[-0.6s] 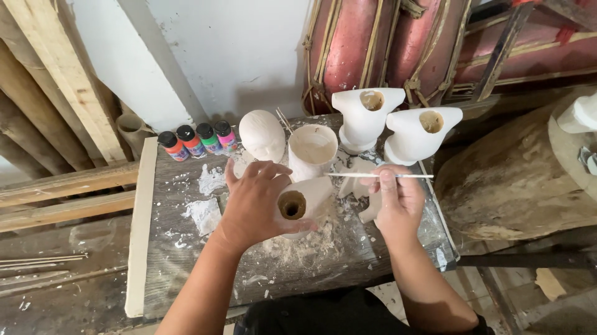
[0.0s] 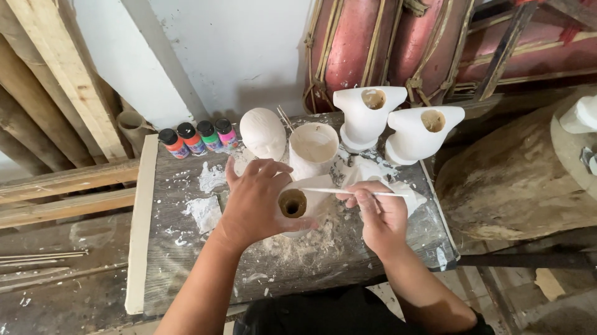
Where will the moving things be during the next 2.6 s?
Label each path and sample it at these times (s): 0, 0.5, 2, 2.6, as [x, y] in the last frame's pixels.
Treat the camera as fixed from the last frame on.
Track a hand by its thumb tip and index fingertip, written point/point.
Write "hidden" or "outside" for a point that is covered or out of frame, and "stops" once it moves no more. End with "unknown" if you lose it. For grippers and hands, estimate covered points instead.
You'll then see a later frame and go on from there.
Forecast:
thin white paintbrush: [354, 193] [362, 205] [370, 180] [385, 171]
right hand: [355, 190]/[345, 191] [362, 203]/[349, 204] [380, 174]/[366, 179] [396, 168]/[385, 170]

